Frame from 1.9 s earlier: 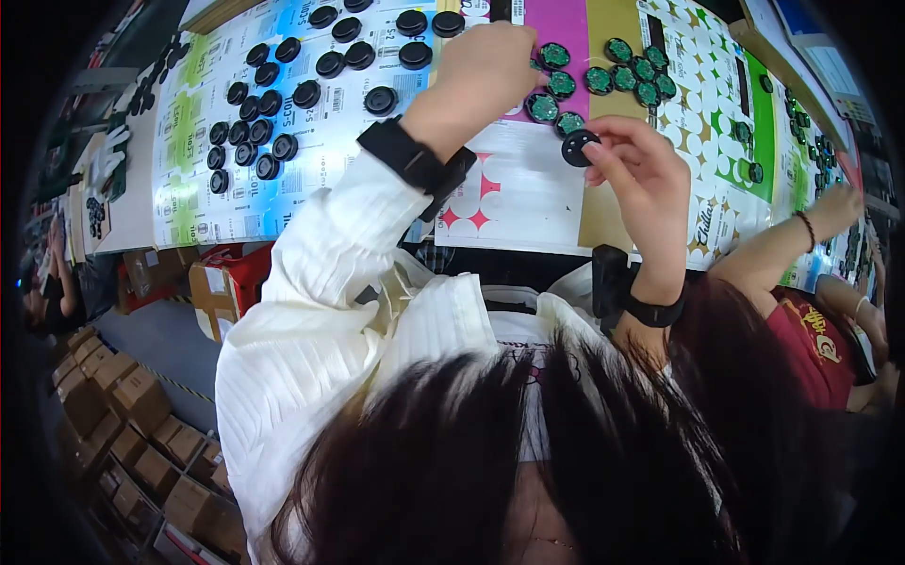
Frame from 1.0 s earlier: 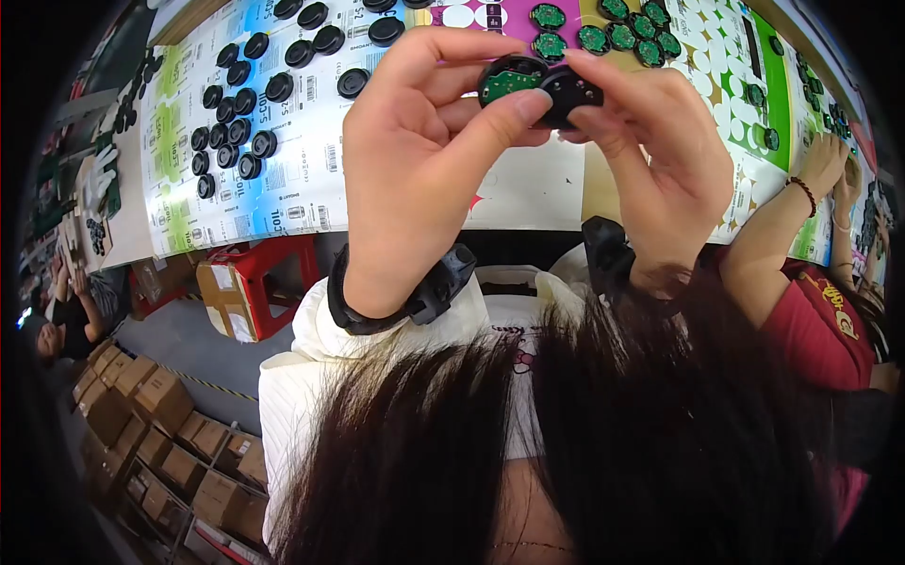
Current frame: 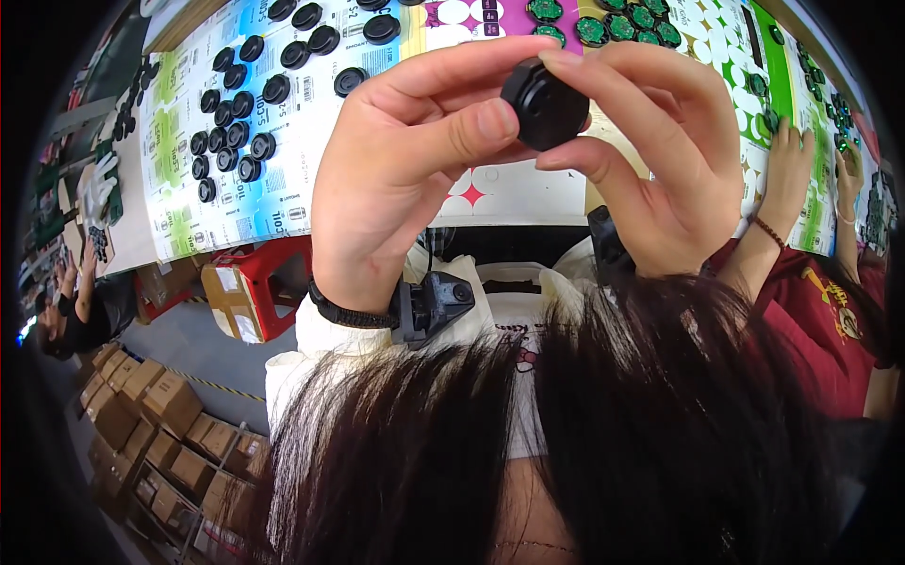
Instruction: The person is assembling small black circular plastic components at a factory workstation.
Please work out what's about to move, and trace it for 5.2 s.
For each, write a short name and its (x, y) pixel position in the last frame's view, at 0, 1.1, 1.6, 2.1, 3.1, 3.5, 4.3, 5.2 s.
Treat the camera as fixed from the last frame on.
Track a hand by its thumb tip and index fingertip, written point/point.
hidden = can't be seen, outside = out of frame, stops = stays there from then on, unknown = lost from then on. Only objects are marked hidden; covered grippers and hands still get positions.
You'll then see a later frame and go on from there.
black round housing with green circuit board: (529, 99) (354, 111) (305, 130) stops
black round cover: (553, 109) (354, 110) (305, 130) (305, 130) (305, 130) (305, 130) (305, 130) hidden
handful of black round covers: hidden hidden hidden hidden outside (433, 95) stops
black round housing with green circuit board: (534, 67) (534, 67) (534, 67) (534, 67) (534, 67) (534, 67) (534, 67) (503, 74)
left hand: (500, 113)/(528, 41) (356, 114)/(357, 84) (395, 137)/(338, 92) (400, 135)/(333, 92) (385, 136)/(327, 100) (385, 143)/(337, 90) (507, 88)/(508, 53) (513, 71)/(525, 51)
right hand: (547, 171)/(545, 63) (383, 85)/(362, 37) unknown

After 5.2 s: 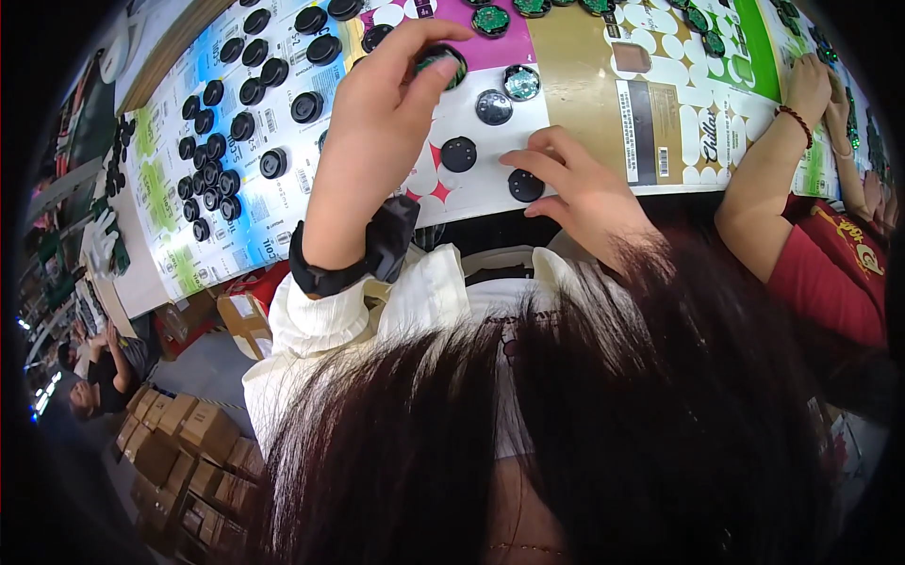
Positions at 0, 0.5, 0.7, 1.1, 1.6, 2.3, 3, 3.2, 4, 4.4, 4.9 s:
black round housing with green circuit board: (441, 66) (489, 101) (462, 102) (492, 113) (483, 103) (449, 116) (244, 206) (248, 204) (271, 190) stops
black round cover: (526, 185) (545, 174) (560, 128) (521, 123) (505, 112) (459, 124) (244, 206) (248, 204) (267, 190) hidden hidden
black round housing with green circuit board: (522, 83) (522, 83) (522, 83) (522, 83) (522, 83) (522, 83) (522, 83) (522, 83) (535, 81) (570, 99) (541, 143)
black round cover: (458, 154) (458, 154) (458, 154) (458, 154) (458, 154) (458, 154) (458, 154) (457, 155) (582, 137) (592, 131) (565, 143)
left hand: (449, 62)/(458, 38) (468, 102)/(493, 58) (433, 112)/(463, 53) (462, 111)/(485, 34) (457, 101)/(488, 33) (459, 112)/(460, 64) (258, 200)/(242, 181) (287, 182)/(253, 172) (531, 89)/(508, 69) (552, 95)/(551, 63) (517, 115)/(546, 76)
right hand: (542, 200)/(521, 160) (563, 190)/(547, 157) (548, 171)/(550, 102) (529, 157)/(539, 75) (509, 169)/(522, 62) (480, 140)/(471, 51) (484, 160)/(481, 119) (463, 170)/(471, 126) (587, 159)/(598, 117) (585, 163)/(607, 94) (561, 179)/(584, 89)

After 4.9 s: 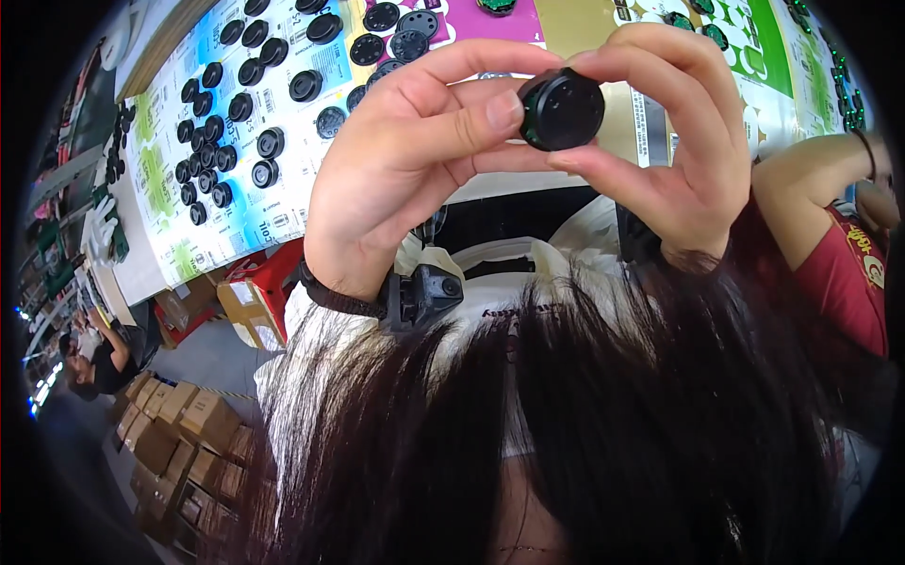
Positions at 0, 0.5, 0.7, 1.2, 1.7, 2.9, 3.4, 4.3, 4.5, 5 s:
black round housing with green circuit board: (544, 109) (526, 109) (511, 107) (457, 96) (473, 87) (478, 101) (455, 129) hidden hidden (285, 156)
black round cover: (570, 112) (554, 119) (543, 116) (558, 115) (504, 95) (487, 110) (455, 134) hidden hidden (293, 143)
black round housing with green circuit board: (496, 4) (496, 4) (496, 4) (496, 4) (496, 4) (496, 4) (496, 4) (496, 4) outside (549, 60)
black round cover: (491, 79) (491, 79) (491, 79) (491, 79) (491, 79) (491, 79) (491, 79) (556, 66) (581, 71) (588, 72)
left hand: (518, 82)/(550, 50) (521, 123)/(542, 43) (510, 117)/(536, 43) (432, 89)/(484, 44) (445, 57)/(499, 39) (487, 81)/(511, 51) (446, 126)/(469, 100) outside outside (549, 53)/(555, 47)
right hand: (566, 155)/(589, 57) (571, 168)/(592, 47) (565, 171)/(569, 47) (565, 168)/(596, 49) (515, 135)/(519, 41) (516, 134)/(512, 58) (484, 148)/(473, 87) (569, 76)/(554, 47) (588, 90)/(582, 47) (582, 106)/(599, 40)

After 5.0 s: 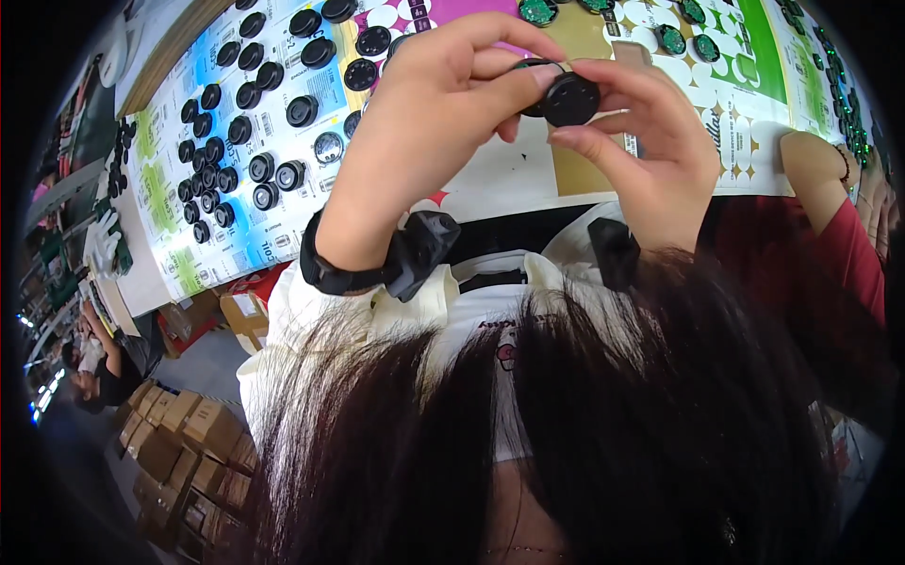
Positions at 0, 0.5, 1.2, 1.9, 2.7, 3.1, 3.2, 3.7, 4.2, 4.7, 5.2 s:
black round housing with green circuit board: (534, 85) (528, 98) (544, 121) (514, 127) (219, 144) (266, 127) stops
black round cover: (570, 100) (561, 121) (570, 129) (524, 131) (227, 138) (233, 97) (233, 97) hidden hidden hidden hidden
black round housing with green circuit board: hidden hidden hidden hidden outside outside outside outside (503, 31) (488, 47) (481, 63)
black round cover: (392, 73) (392, 73) (392, 73) (392, 73) (392, 73) (399, 61) (420, 47) (593, 32) (543, 33) (533, 44) (477, 58)
left hand: (534, 79)/(541, 70) (524, 98)/(542, 53) (510, 114)/(522, 61) (526, 132)/(544, 85) (258, 141)/(259, 105) (287, 139)/(289, 90) (304, 105)/(307, 58) outside (502, 28)/(500, 7) (499, 55)/(503, 10) (477, 79)/(508, 13)
right hand: (566, 131)/(582, 64) (558, 166)/(580, 75) (619, 169)/(657, 99) (550, 158)/(591, 80) (432, 90)/(397, 50) (423, 72)/(399, 48) (455, 54)/(435, 32) (612, 41)/(597, 13) (582, 52)/(564, 4) (570, 85)/(555, 7) (544, 127)/(524, 23)

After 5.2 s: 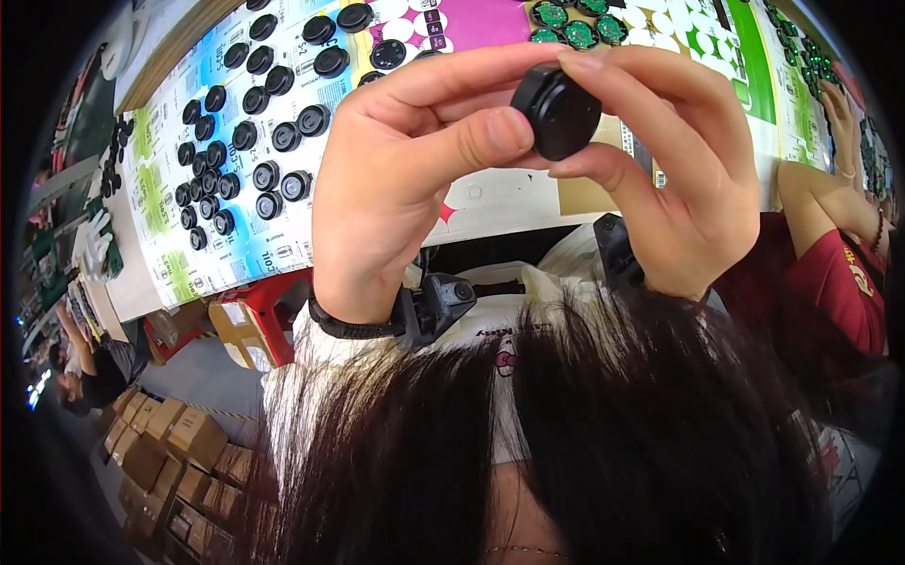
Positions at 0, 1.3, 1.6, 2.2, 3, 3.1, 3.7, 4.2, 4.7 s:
black round housing with green circuit board: (540, 106) (430, 58) (299, 8) (298, 9) (293, 12) (293, 12) (293, 12) (293, 12) hidden
black round cover: (566, 116) (427, 59) hidden hidden (293, 12) hidden hidden hidden hidden
black round housing with green circuit board: outside outside outside outside (498, 39) (503, 47) (510, 66) (508, 65) hidden
black round cover: (387, 55) hidden (376, 59) (557, 24) (546, 52) (546, 58) (538, 79) (513, 79) hidden
left hand: (532, 119)/(544, 48) (395, 52)/(412, 31) (298, 13)/outside outside (505, 46)/(506, 12) (496, 54)/(497, 19) (468, 50)/(492, 20) (497, 68)/(509, 31) outside
right hand: (569, 159)/(572, 68) (473, 81)/(451, 33) (386, 59)/(350, 44) (568, 35)/(551, 3) (551, 83)/(541, 12) (550, 89)/(544, 14) (543, 135)/(547, 35) (527, 98)/(518, 25) (430, 90)/(411, 32)

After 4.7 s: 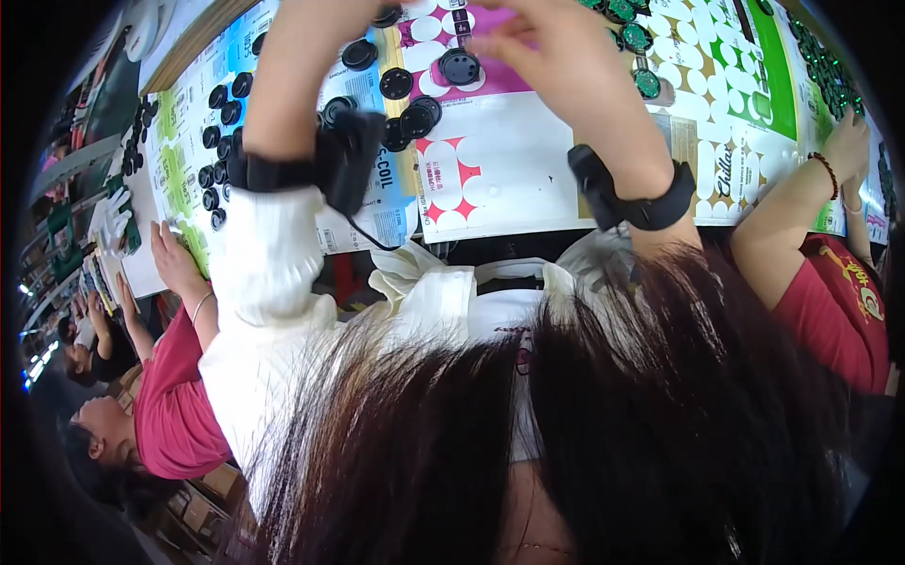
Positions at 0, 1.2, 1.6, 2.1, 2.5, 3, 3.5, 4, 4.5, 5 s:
black round housing with green circuit board: hidden (593, 43) (546, 55) (425, 175) (427, 201) (403, 188) (410, 182) (428, 148) (262, 119) (269, 112)
black round cover: hidden (622, 121) (625, 94) (484, 165) (484, 186) (436, 185) (456, 172) (429, 157) (262, 122) (269, 112)
black round cover: (458, 66) (458, 66) (458, 66) (458, 66) (458, 66) (458, 66) (458, 66) (458, 66) (458, 66) (505, 46)
left hand: outside (599, 56)/(581, 31) (564, 57)/(553, 30) (477, 194)/(479, 83) (428, 213)/(442, 83) (409, 205)/(435, 78) (414, 203)/(453, 88) (441, 149)/(444, 110) (274, 118)/(272, 94) (398, 29)/outside
right hand: (452, 89)/(436, 34) (627, 144)/(639, 100) (618, 122)/(626, 64) (530, 182)/(511, 81) (509, 226)/(486, 113) (494, 223)/(439, 139) (522, 205)/(465, 118) (473, 165)/(468, 93) (485, 74)/(459, 38) (513, 41)/(492, 21)

